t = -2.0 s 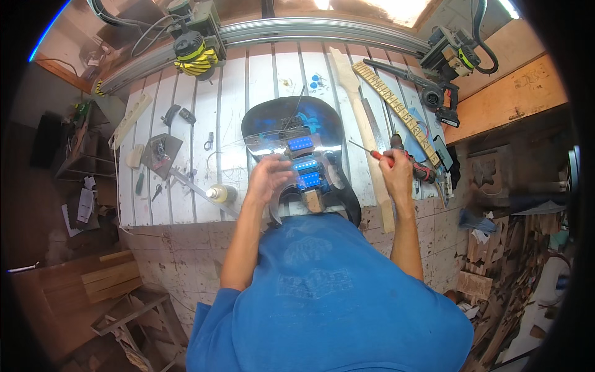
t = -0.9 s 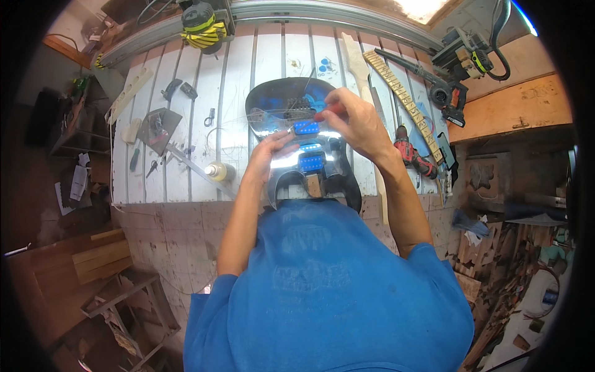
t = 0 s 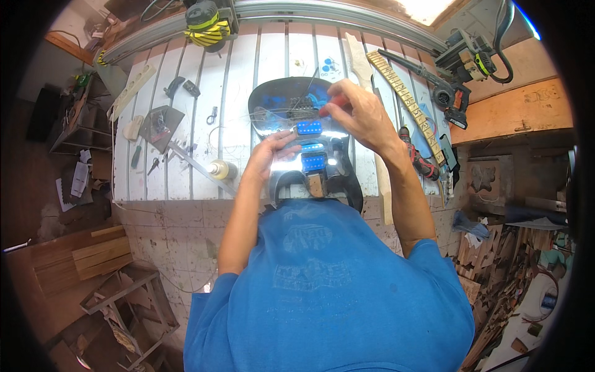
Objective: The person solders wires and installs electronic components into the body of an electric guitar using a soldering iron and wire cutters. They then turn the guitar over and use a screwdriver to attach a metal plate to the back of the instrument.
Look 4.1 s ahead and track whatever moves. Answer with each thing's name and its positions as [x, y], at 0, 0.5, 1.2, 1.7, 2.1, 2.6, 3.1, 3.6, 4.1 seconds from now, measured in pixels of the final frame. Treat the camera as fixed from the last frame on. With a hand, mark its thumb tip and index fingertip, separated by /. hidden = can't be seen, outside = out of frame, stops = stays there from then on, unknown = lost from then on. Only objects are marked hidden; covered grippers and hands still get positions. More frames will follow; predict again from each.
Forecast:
red-handled screwdriver: [330, 108] [381, 177] hidden hidden hidden hidden [397, 151] [341, 107] [325, 104]
right hand: [332, 106]/[333, 97] [354, 147]/[353, 150] [324, 178]/[336, 177] [327, 187]/[336, 180] [336, 178]/[340, 180] [335, 173]/[340, 176] [418, 112]/[411, 111] [350, 81]/[342, 79] [330, 85]/[321, 81]

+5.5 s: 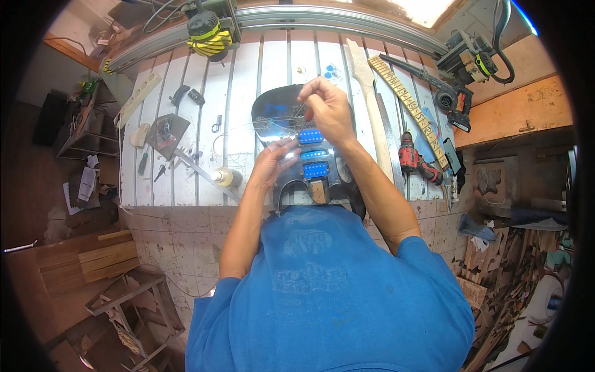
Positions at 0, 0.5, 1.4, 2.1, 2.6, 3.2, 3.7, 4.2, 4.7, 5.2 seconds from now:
red-handled screwdriver: [309, 113] [309, 113] [304, 118] stops
right hand: [310, 98]/[302, 97] [310, 96]/[302, 95] [301, 113]/[311, 109] [301, 120]/[304, 114] [307, 112]/[305, 110] [308, 124]/[303, 113] [302, 124]/[298, 111] [305, 117]/[303, 113] [307, 118]/[304, 111] [308, 120]/[298, 111]

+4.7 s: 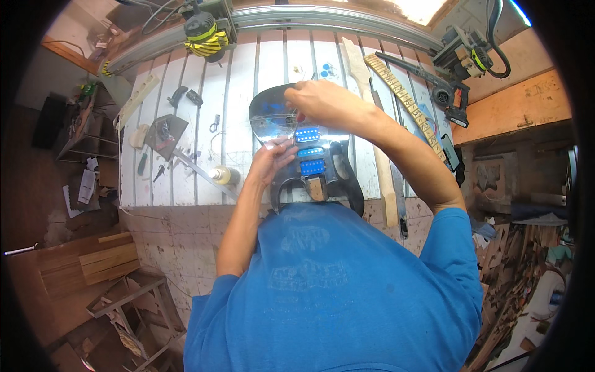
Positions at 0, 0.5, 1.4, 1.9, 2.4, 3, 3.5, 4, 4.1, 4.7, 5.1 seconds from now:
red-handled screwdriver: [300, 117] [298, 117] [298, 115] [300, 118] [301, 119] [299, 120] [305, 119] [347, 109] [353, 112] [382, 148] hidden
left hand: [283, 147]/[285, 137] [284, 146]/[285, 137] [284, 147]/[286, 137] [284, 146]/[286, 137] [284, 147]/[286, 137] [284, 146]/[287, 138] [284, 149]/[287, 138] [286, 150]/[287, 148] [287, 152]/[287, 152] [290, 155]/[269, 169] [283, 156]/[270, 164]
right hand: [303, 115]/[299, 108] [304, 116]/[294, 108] [303, 112]/[300, 109] [310, 119]/[304, 112] [313, 120]/[307, 113] [305, 122]/[299, 114] [312, 122]/[311, 118] [351, 99]/[344, 89] [355, 95]/[349, 86] [363, 117]/[359, 114] [345, 162]/[351, 164]

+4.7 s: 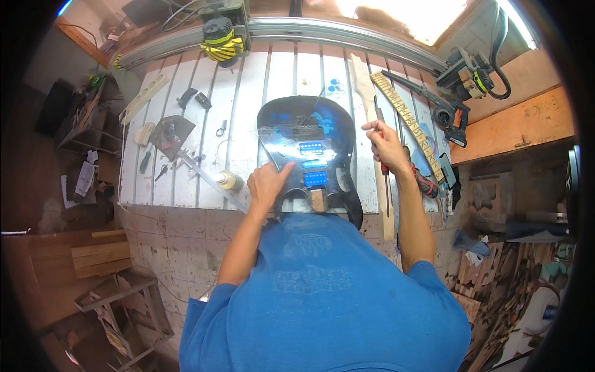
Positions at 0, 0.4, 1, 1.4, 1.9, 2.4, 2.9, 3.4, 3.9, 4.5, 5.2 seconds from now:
red-handled screwdriver: [383, 164] hidden hidden hidden [364, 163] [315, 145] [313, 146] [307, 147] [301, 146] [300, 145] [297, 149]
left hand: [294, 166]/[272, 178] [286, 166]/[273, 173] [285, 168]/[272, 172] [285, 169]/[272, 172] [289, 170]/[290, 164] [293, 165]/[303, 155] [291, 166]/[302, 156] [300, 149]/[304, 143] [316, 154]/[310, 145] [316, 152]/[309, 138] [310, 162]/[306, 144]
right hand: [367, 133]/[363, 129] [346, 176]/[352, 178] [342, 181]/[350, 182] [343, 181]/[350, 181] [366, 145]/[361, 137] [309, 132]/[310, 129] [304, 136]/[307, 133] [306, 146]/[313, 141] [310, 150]/[312, 143] [308, 152]/[302, 139] [310, 156]/[301, 144]

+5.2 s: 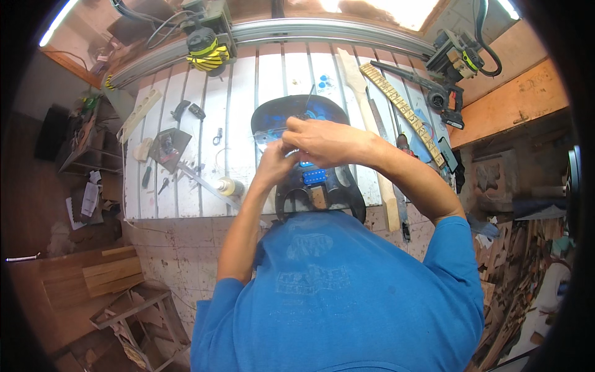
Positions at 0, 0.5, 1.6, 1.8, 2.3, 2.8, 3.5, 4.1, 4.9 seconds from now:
red-handled screwdriver: [293, 149] [292, 145] [300, 148] [302, 147] [334, 138] [330, 141] [329, 142] [324, 146] [322, 146]
left hand: [307, 161]/[302, 143] [309, 152]/[302, 137] [307, 160]/[303, 144] [306, 154]/[304, 145] [304, 160]/[307, 152] [294, 162]/[292, 155] [307, 157]/[306, 147] [339, 150]/[335, 140] [334, 153]/[334, 141]
right hand: [305, 154]/[295, 143] [300, 156]/[294, 139] [308, 154]/[298, 141] [308, 150]/[307, 141] [336, 138]/[336, 133] [332, 140]/[332, 136] [336, 148]/[331, 142] [337, 149]/[329, 134] [330, 150]/[327, 135]

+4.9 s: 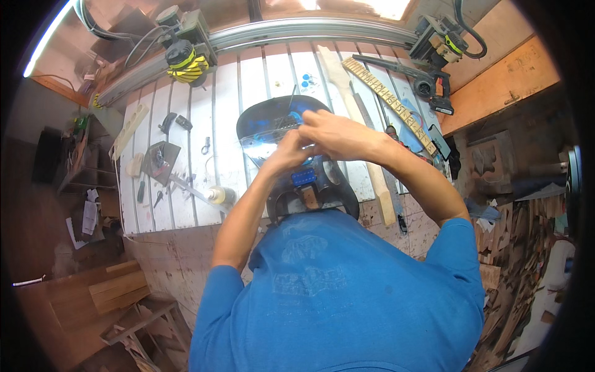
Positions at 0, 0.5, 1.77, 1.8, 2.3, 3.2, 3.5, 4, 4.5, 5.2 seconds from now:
red-handled screwdriver: [308, 146] [310, 144] [303, 147] [304, 148] hidden hidden hidden [378, 160] hidden hidden
left hand: [322, 152]/[321, 140] [321, 150]/[320, 136] [319, 148]/[313, 134] [320, 148]/[315, 133] [319, 153]/[314, 142] [320, 154]/[315, 146] [321, 151]/[314, 142] [271, 196]/[255, 187] [281, 202]/[266, 190] [273, 184]/[269, 183]
right hand: [315, 150]/[311, 135] [322, 152]/[314, 137] [315, 149]/[306, 132] [316, 149]/[310, 133] [310, 152]/[308, 137] [316, 156]/[311, 140] [315, 152]/[309, 140] [367, 138]/[364, 142] [318, 177]/[328, 180] [319, 178]/[324, 175]

